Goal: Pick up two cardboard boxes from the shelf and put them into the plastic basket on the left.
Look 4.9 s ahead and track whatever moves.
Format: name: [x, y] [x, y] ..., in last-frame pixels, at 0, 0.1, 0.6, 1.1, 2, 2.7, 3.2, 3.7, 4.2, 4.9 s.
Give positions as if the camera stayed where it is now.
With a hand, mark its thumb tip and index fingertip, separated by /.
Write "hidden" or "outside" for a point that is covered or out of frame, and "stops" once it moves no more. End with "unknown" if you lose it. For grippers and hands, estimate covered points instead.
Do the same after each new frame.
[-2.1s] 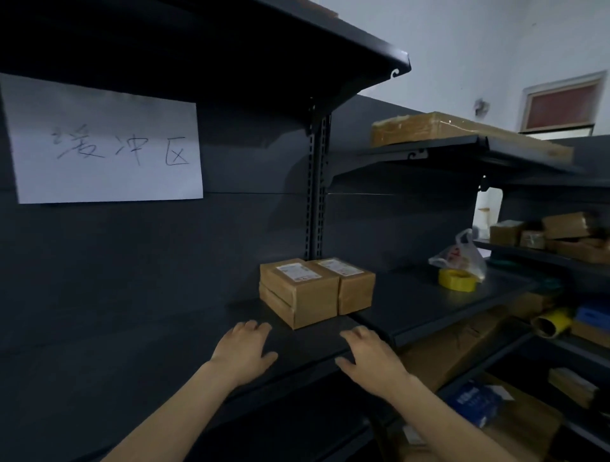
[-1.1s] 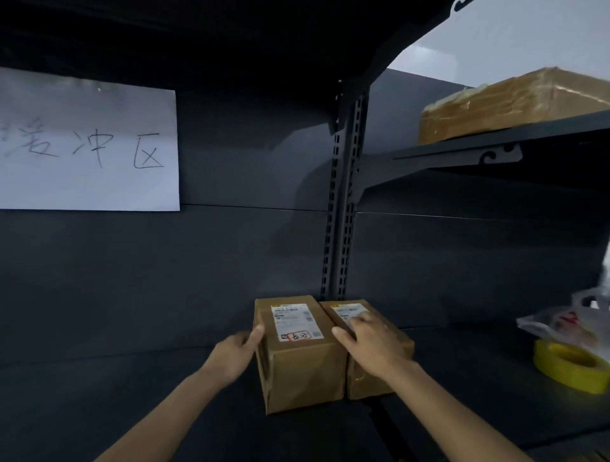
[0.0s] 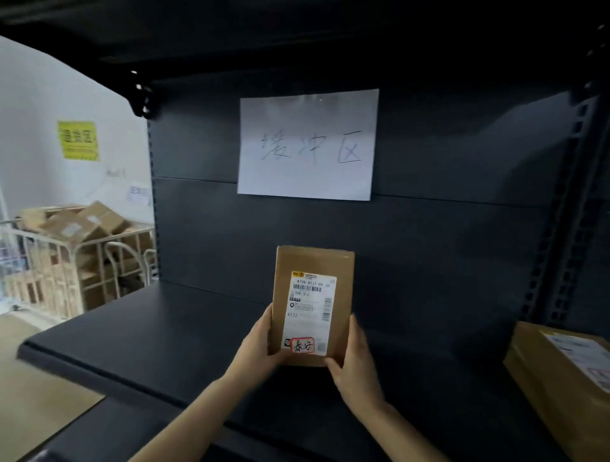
larger cardboard box with shipping label: [312, 306] [301, 306] stops
smaller cardboard box with shipping label: [567, 386] [567, 386] [567, 386] [567, 386] outside [510, 373] [418, 322] [408, 328] [384, 317] [369, 307]
left hand: [307, 350]/[293, 302] [296, 349]/[280, 302] [265, 355]/[253, 325] [336, 360]/[305, 368] [578, 405]/[536, 359] [466, 351]/[452, 323] [384, 368]/[376, 314] [361, 380]/[357, 332] [327, 378]/[321, 341] [279, 352]/[261, 307]
right hand: [321, 357]/[351, 307] [311, 359]/[340, 307] [329, 362]/[342, 328] [404, 362]/[413, 329] outside [524, 376]/[531, 364] [428, 379]/[448, 371] [421, 385]/[434, 370] [401, 371]/[406, 340] [375, 355]/[385, 318]

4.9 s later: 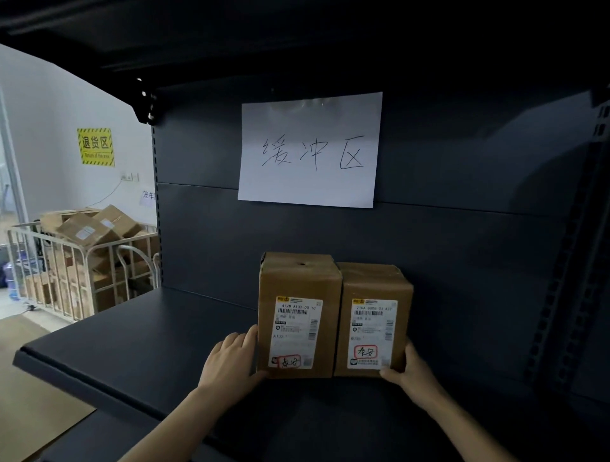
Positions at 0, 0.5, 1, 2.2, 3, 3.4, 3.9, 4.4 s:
larger cardboard box with shipping label: [298, 317] [296, 316] [294, 326] outside hidden hidden hidden hidden
smaller cardboard box with shipping label: [373, 321] [372, 322] [377, 336] [59, 417] outside outside outside outside
left hand: [276, 366]/[260, 317] [278, 366]/[266, 323] [279, 382]/[267, 337] outside unknown
right hand: [378, 372]/[390, 332] [374, 370]/[386, 330] [378, 384]/[389, 342] [97, 459]/[96, 410] outside outside outside outside

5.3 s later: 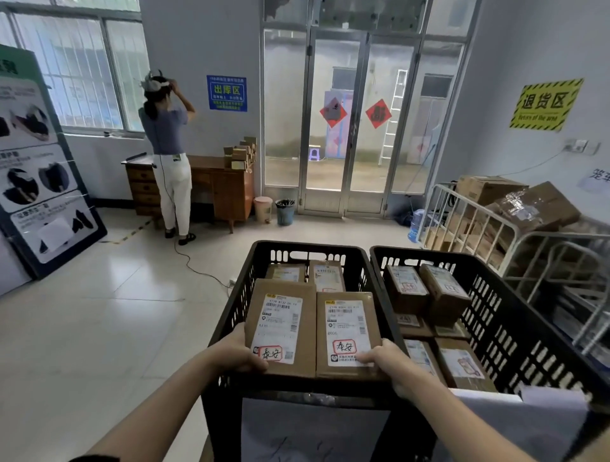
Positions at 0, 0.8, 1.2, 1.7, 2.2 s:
smaller cardboard box with shipping label: [348, 334] [335, 338] stops
left hand: [266, 370]/[264, 329] [268, 365]/[262, 327] [268, 362]/[258, 323] [295, 351]/[278, 315] [295, 354]/[283, 316]
right hand: [355, 363]/[362, 350] [344, 361]/[343, 355] [344, 354]/[359, 328] [322, 355]/[325, 328] [320, 357]/[323, 335]

